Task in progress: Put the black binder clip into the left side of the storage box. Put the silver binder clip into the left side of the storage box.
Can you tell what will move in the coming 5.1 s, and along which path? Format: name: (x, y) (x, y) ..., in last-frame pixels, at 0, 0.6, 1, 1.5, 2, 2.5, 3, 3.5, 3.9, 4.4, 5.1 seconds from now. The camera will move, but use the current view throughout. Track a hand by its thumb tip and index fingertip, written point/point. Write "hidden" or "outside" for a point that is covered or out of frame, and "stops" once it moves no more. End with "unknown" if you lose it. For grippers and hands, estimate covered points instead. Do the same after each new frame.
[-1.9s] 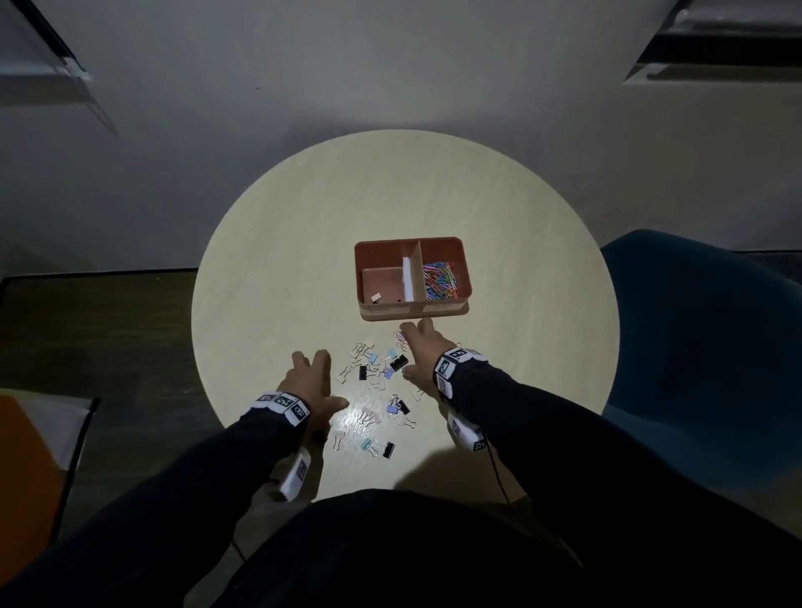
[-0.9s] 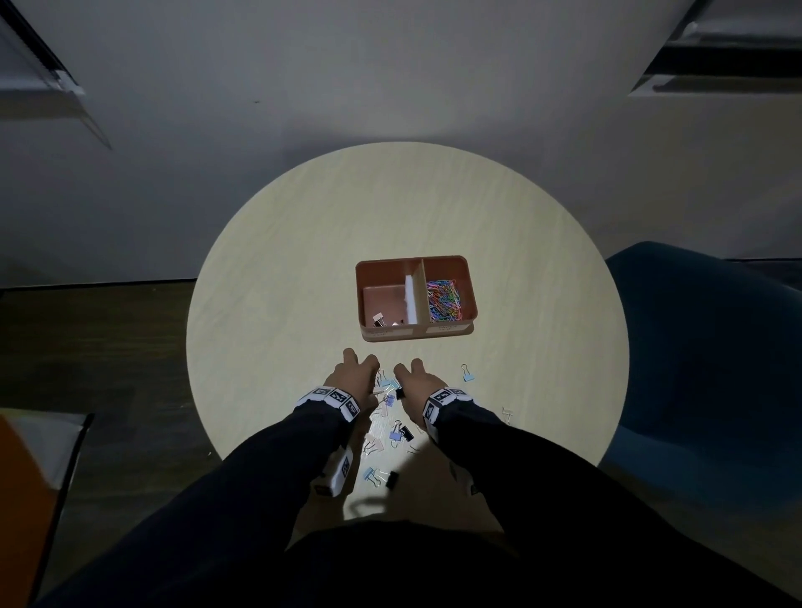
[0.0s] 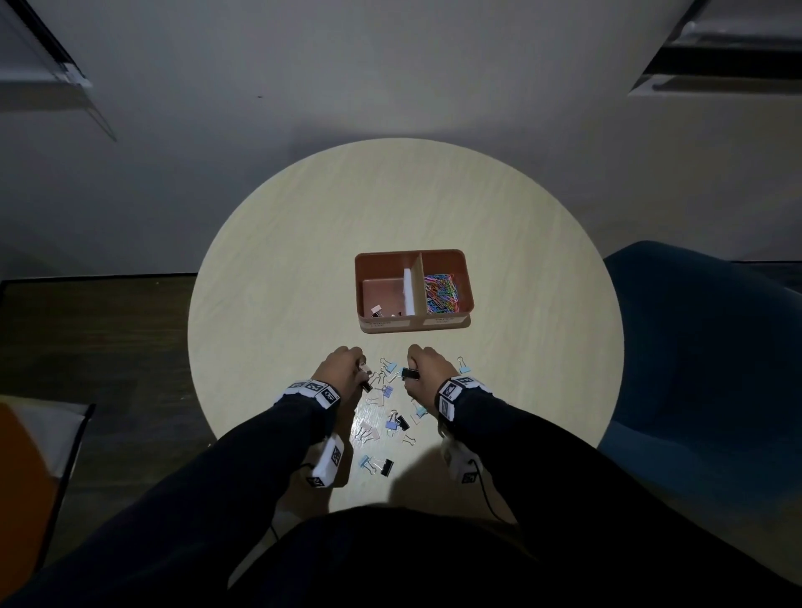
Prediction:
black binder clip: (410, 374) (408, 323) (405, 289) (401, 294) (385, 302) (370, 309) stops
silver binder clip: (365, 369) (378, 327) (384, 284) hidden hidden hidden hidden hidden hidden hidden hidden
left hand: (365, 373)/(360, 366) (382, 333)/(373, 333) (379, 287)/(374, 285) (381, 295)/(381, 285) (370, 316)/(373, 301) (368, 413)/(368, 377) (377, 394)/(379, 372) (365, 393)/(369, 383) (355, 386)/(359, 378) (360, 372)/(362, 374) (383, 412)/(377, 383)
right hand: (410, 381)/(415, 370) (399, 332)/(412, 324) (398, 297)/(411, 287) (400, 302)/(406, 288) (408, 309)/(406, 303) (403, 426)/(411, 373) (399, 428)/(405, 391) (429, 413)/(417, 406) (433, 398)/(418, 396) (425, 403)/(414, 407) (400, 418)/(399, 394)

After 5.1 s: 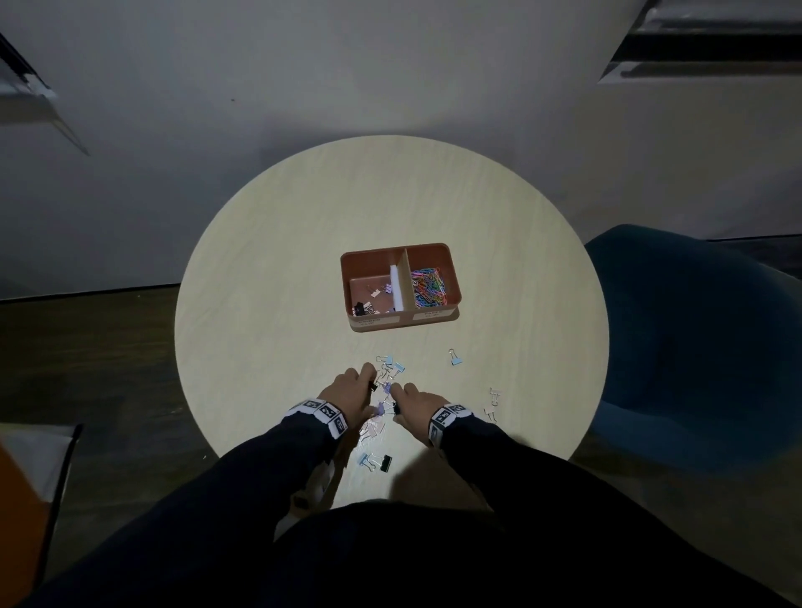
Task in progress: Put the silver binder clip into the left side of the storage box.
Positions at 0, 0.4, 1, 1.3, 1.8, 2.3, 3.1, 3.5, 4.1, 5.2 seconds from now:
black binder clip: (373, 385) (373, 389) (377, 319) hidden hidden hidden hidden hidden hidden hidden
black binder clip: (396, 407) (402, 396) (398, 316) (393, 289) hidden hidden hidden hidden hidden hidden
left hand: (378, 409)/(370, 381) (373, 392)/(366, 383) (382, 322)/(370, 318) (368, 294)/(362, 279) (366, 303)/(368, 284) (340, 374)/(334, 364) (353, 413)/(350, 390) (353, 409)/(358, 394) (356, 379)/(356, 375) (359, 301)/(360, 290)
right hand: (395, 414)/(393, 390) (398, 402)/(408, 391) (389, 324)/(403, 321) (390, 293)/(402, 268) (390, 295)/(393, 280) (387, 355)/(385, 340) (384, 396)/(384, 373) (389, 388)/(390, 383) (398, 364)/(395, 369) (389, 295)/(387, 293)

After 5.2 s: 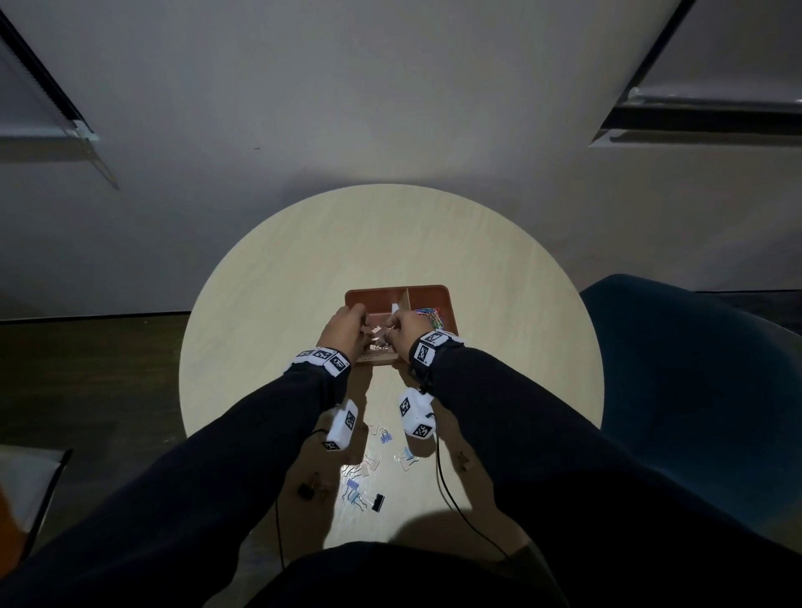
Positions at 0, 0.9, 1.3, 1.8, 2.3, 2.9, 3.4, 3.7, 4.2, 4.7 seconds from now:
black binder clip: (377, 503) (377, 503) (377, 503) (377, 503) (377, 503) (377, 503) (380, 480) (382, 479) (382, 468) (385, 438)
left hand: (360, 336)/(362, 326) (341, 449)/(332, 428) (332, 495)/(322, 463) (328, 488)/(328, 476) (327, 478)/(330, 475) (353, 488)/(342, 482) (343, 480)/(346, 480) (357, 502)/(353, 478) (344, 480)/(347, 478) (360, 439)/(350, 447)
right hand: (389, 331)/(387, 329) (395, 427)/(392, 409) (396, 470)/(394, 441) (403, 464)/(401, 456) (409, 467)/(399, 470) (371, 520)/(381, 481) (383, 487)/(391, 485) (389, 484)/(392, 484) (390, 474)/(393, 477) (385, 441)/(385, 446)

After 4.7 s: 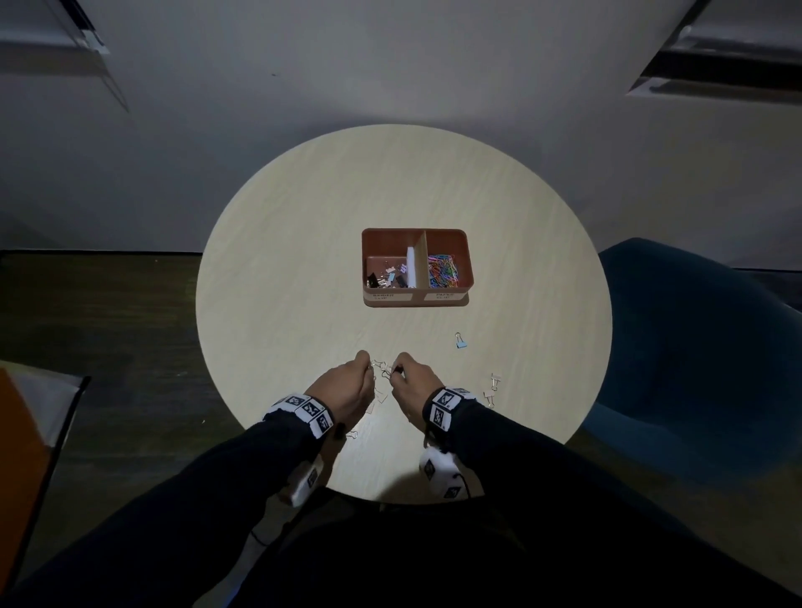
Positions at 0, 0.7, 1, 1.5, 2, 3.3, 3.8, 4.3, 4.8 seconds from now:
black binder clip: (396, 372) (411, 265) (407, 266) hidden hidden hidden hidden hidden hidden
left hand: (372, 370)/(362, 377) (386, 270)/(385, 262) (380, 273)/(385, 261) (380, 303)/(377, 298) (356, 414)/(354, 372) (347, 378)/(339, 383) (355, 404)/(348, 393) (358, 353)/(351, 358) (392, 261)/(381, 266)
right hand: (396, 374)/(396, 379) (411, 267)/(412, 272) (404, 270)/(403, 265) (408, 290)/(396, 288) (400, 381)/(390, 352) (395, 376)/(396, 380) (379, 397)/(385, 380) (400, 360)/(398, 364) (403, 275)/(401, 288)

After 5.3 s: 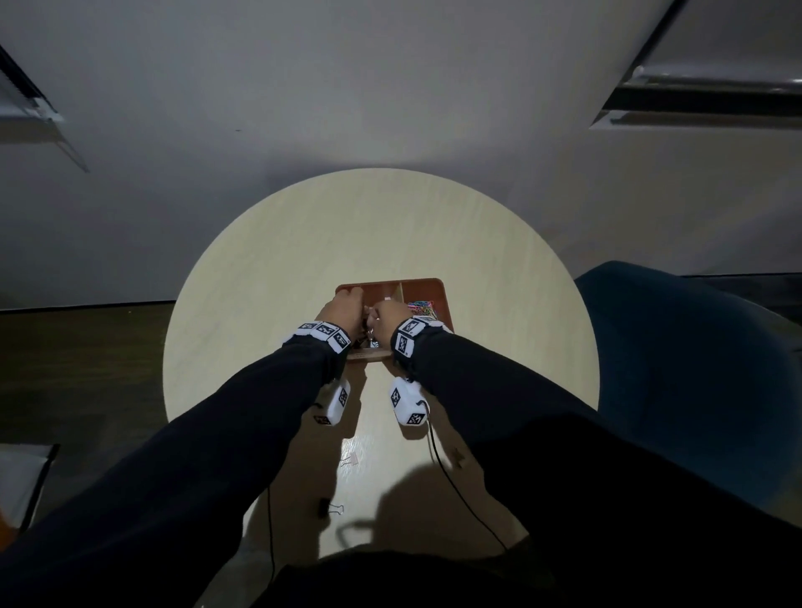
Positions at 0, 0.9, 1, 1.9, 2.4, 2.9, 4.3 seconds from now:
black binder clip: (323, 508) (323, 508) (323, 508) (329, 508) (337, 502) (379, 470) hidden
left hand: (360, 311)/(356, 302) (362, 315)/(360, 312) (355, 319)/(351, 321) (330, 509)/(326, 489) (334, 518)/(333, 492) (373, 473)/(370, 476) (470, 431)/(463, 433)
right hand: (377, 321)/(375, 329) (387, 337)/(374, 329) (383, 347)/(369, 341) (353, 462)/(352, 446) (412, 460)/(389, 456) (449, 436)/(438, 439) (497, 453)/(489, 432)

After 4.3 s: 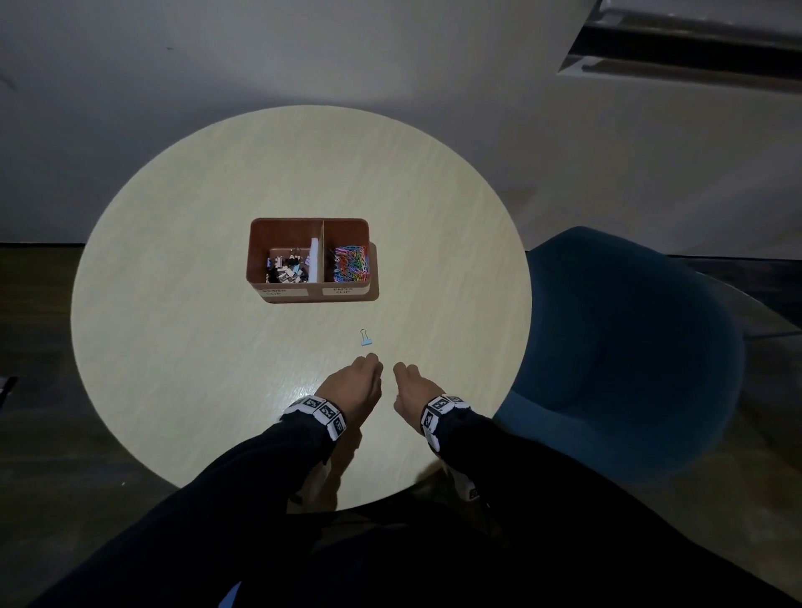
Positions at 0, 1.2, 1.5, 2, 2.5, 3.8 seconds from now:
light blue binder clip: (365, 340) (370, 345) (374, 349) (322, 295) hidden hidden
silver binder clip: hidden hidden (393, 371) (331, 276) hidden hidden
left hand: (379, 374)/(373, 376) (370, 345)/(363, 335) (377, 352)/(364, 340) (321, 303)/(311, 295) (276, 265)/(268, 258) (272, 271)/(279, 251)
right hand: (405, 398)/(402, 378) (392, 396)/(403, 389) (385, 374)/(397, 372) (330, 278)/(338, 279) (292, 257)/(306, 247) (298, 264)/(288, 256)

